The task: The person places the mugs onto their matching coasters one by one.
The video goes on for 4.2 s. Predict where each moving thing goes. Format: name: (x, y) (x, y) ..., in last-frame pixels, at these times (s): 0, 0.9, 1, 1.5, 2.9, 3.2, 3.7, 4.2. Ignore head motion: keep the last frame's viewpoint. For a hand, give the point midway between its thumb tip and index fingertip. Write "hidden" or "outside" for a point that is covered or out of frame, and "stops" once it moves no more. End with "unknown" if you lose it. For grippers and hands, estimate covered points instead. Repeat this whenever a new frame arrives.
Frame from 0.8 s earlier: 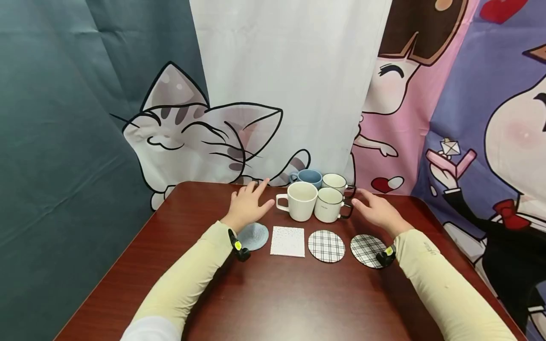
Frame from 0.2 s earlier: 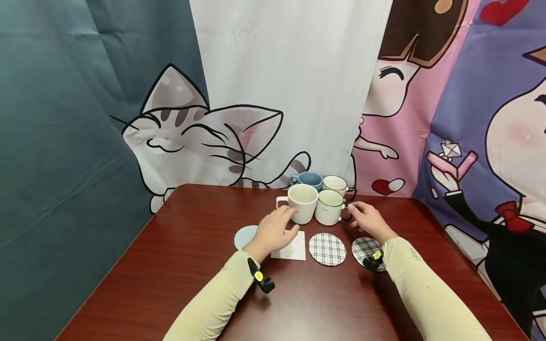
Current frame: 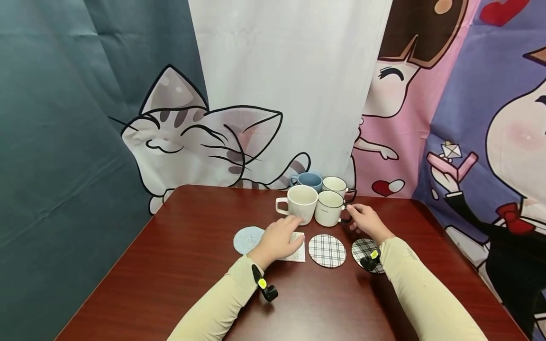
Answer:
white mug with black rim and handle: (329, 209) (329, 209) (329, 208) (329, 209) (338, 207) (344, 206) (354, 208) (365, 216)
left hand: (304, 229) (318, 260) (318, 262) unknown
right hand: (348, 209) (344, 212) (344, 213) (345, 215) (353, 213) (360, 212) (370, 215) (384, 225)

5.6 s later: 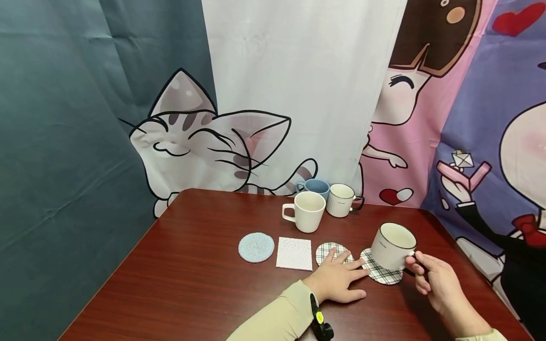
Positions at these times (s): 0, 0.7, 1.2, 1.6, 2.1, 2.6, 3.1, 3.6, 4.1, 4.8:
white mug with black rim and handle: (392, 246) (393, 256) (396, 257) (394, 256) (395, 255) (393, 255) (387, 259) stops
right hand: (414, 256) (409, 266) (405, 267) (397, 265) (395, 265) (402, 266) (420, 267) (427, 266) (412, 210) (369, 183)

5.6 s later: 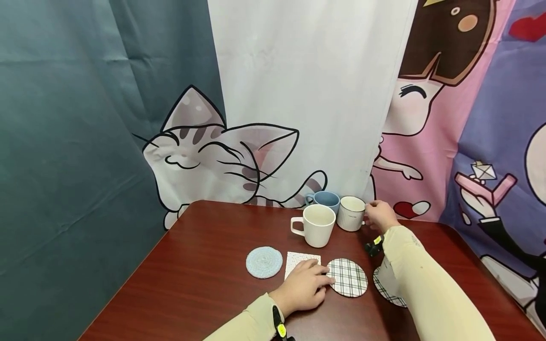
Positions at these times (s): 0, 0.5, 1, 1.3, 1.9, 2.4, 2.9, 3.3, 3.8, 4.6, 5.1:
white mug with black rim and handle: (351, 213) (352, 214) (353, 214) (354, 215) (353, 213) (361, 208) (362, 208) (360, 221) (360, 238) (352, 261) (352, 264)
right hand: (369, 206) (368, 219) (368, 225) (363, 226) (361, 221) (366, 215) (369, 216) (369, 230) (368, 252) (360, 278) (359, 282)

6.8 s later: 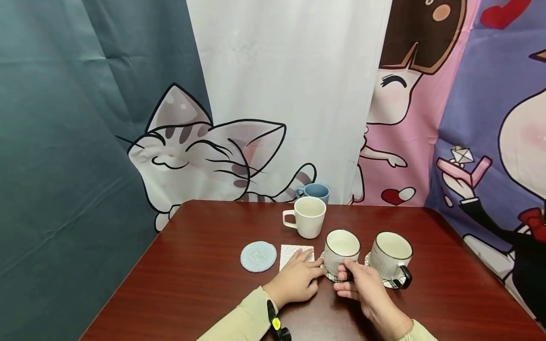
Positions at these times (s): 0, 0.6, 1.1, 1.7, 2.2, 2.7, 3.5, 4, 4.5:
left hand: (322, 278) (324, 279) (323, 279) (325, 281) (324, 277) (305, 242) (292, 212) (294, 221) (290, 222)
right hand: (341, 266) (344, 267) (344, 271) (342, 271) (351, 265) (342, 253) (297, 270) (299, 274) (301, 274)

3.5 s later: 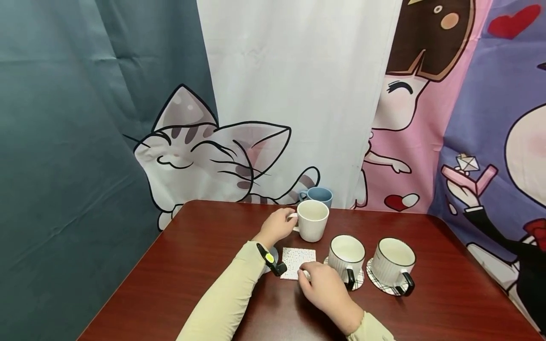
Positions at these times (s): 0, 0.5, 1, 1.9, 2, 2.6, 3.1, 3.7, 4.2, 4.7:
plain white mug with squared handle: (312, 221) (312, 221) (308, 223) (300, 232) (299, 234) (299, 245) stops
left hand: (295, 214) (296, 223) (293, 225) (279, 234) (278, 236) (279, 246) (281, 251) (286, 257) (286, 264) (295, 269)
right hand: (299, 273) (301, 277) (303, 277) (303, 275) (303, 277) (304, 280) stops

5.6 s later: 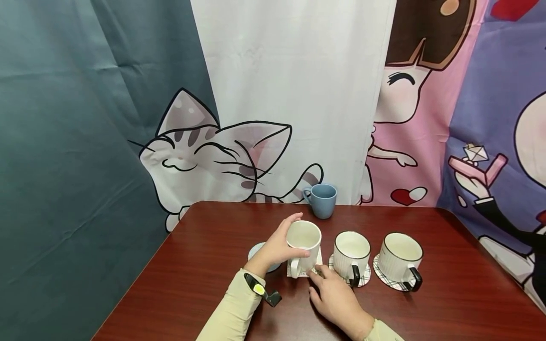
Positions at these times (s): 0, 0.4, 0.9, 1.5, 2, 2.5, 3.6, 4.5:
left hand: (306, 233) (308, 234) (308, 235) (310, 238) (309, 239) (310, 239) (302, 199) (295, 188)
right hand: (309, 282) (309, 282) (309, 283) (308, 286) (309, 285) (309, 286) (331, 229) (346, 199)

